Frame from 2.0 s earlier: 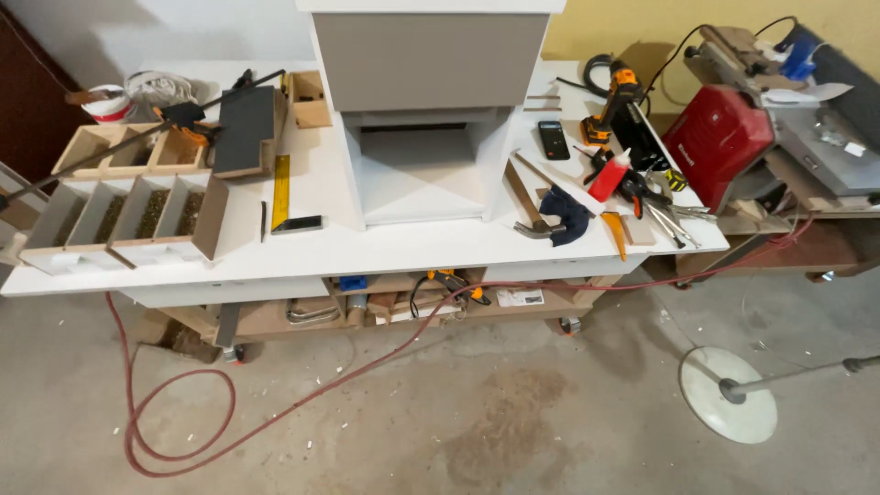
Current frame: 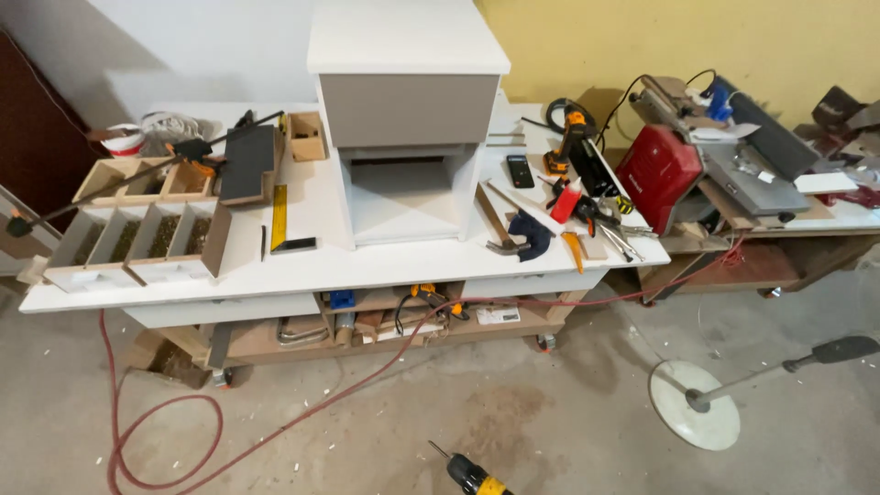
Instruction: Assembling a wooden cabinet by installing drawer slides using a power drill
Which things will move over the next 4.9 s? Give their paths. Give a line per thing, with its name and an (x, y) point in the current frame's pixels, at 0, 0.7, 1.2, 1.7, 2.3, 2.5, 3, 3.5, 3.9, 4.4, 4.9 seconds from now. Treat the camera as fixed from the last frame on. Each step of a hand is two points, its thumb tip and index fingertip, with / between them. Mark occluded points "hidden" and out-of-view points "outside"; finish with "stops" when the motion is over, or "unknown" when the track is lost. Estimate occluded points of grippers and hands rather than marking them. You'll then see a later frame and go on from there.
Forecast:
yellow and black cordless drill: hidden hidden (585, 266) (590, 189) (584, 148) (577, 145) (563, 151) (566, 166) (552, 182) (548, 189) (554, 181)
white drawer with taupe front: (410, 110) (410, 110) (401, 102) (400, 112) (408, 131) (430, 114) (464, 84) (465, 91) (460, 90) stops

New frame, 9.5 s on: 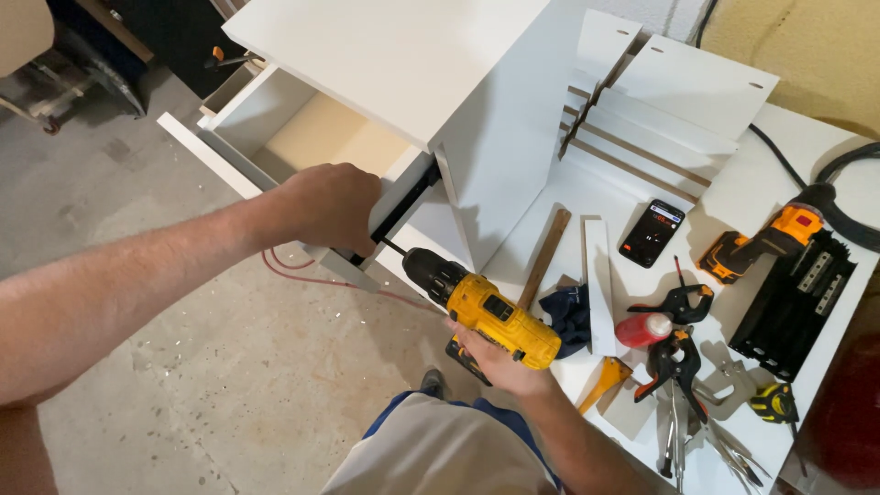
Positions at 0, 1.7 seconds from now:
yellow and black cordless drill: (488, 316) (607, 410)
white drawer with taupe front: (305, 151) (314, 125)
left hand: (362, 243)/(355, 219) (329, 194)/(322, 154)
right hand: (466, 338)/(471, 333) (565, 390)/(576, 392)

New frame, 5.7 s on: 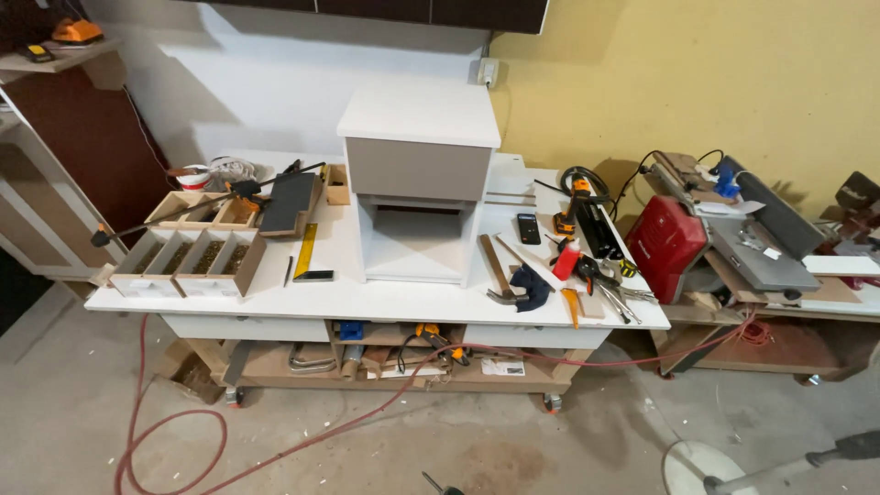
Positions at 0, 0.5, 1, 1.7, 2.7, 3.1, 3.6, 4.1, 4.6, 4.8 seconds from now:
yellow and black cordless drill: hidden hidden (564, 372) (565, 311) (562, 301) (563, 305) (563, 283) (553, 293) (471, 337) (409, 343)
white drawer with taupe front: (417, 169) (417, 169) (417, 169) (415, 181) (411, 178) (407, 186) (408, 206) (342, 173) stops

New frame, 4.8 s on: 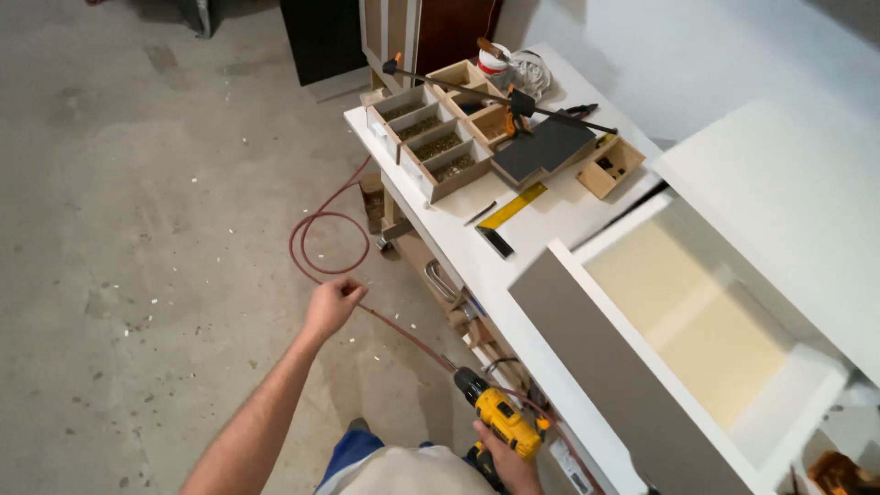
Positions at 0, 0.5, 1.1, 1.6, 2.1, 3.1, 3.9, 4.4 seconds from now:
yellow and black cordless drill: (499, 414) (454, 321) (428, 275) (361, 246) (346, 230) (336, 224) (330, 268) outside
left hand: (366, 291)/(361, 297) (374, 116)/(375, 124) (397, 129)/(395, 135) (399, 113)/(403, 114) (405, 116)/(409, 129) (402, 119)/(409, 131) (331, 204)/(337, 210) (297, 445)/(297, 453)
right hand: (479, 425)/(487, 427) (431, 325)/(451, 319) (414, 261)/(424, 277) (350, 227)/(361, 248) (335, 213)/(340, 228) (326, 207)/(330, 222) (333, 238)/(348, 254) (300, 468)/outside

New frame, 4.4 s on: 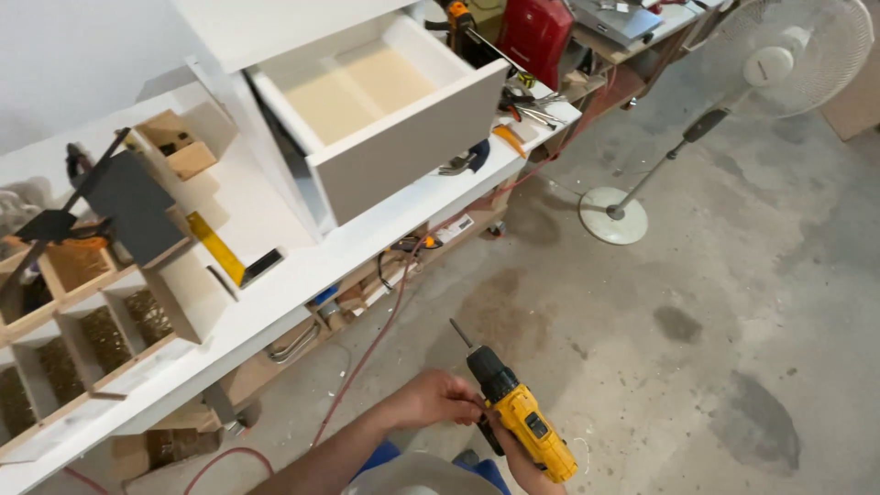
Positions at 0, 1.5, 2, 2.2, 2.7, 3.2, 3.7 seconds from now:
yellow and black cordless drill: (524, 419) (718, 177) (682, 217) (686, 220) (674, 204) (602, 112) (549, 81)
small screw: hidden hidden (646, 231) (649, 250) (624, 230) (544, 103) (488, 93)
left hand: (478, 411)/(484, 410) (553, 236)/(547, 234) (640, 230)/(633, 233) (648, 251)/(642, 252) (625, 229)/(611, 230) (545, 102)/(541, 103) (498, 92)/(485, 91)
right hand: (490, 417)/(509, 411) (696, 185)/(692, 185) (675, 213)/(667, 210) (673, 211)/(671, 212) (674, 222)/(668, 212) (598, 127)/(585, 119) (548, 89)/(539, 86)

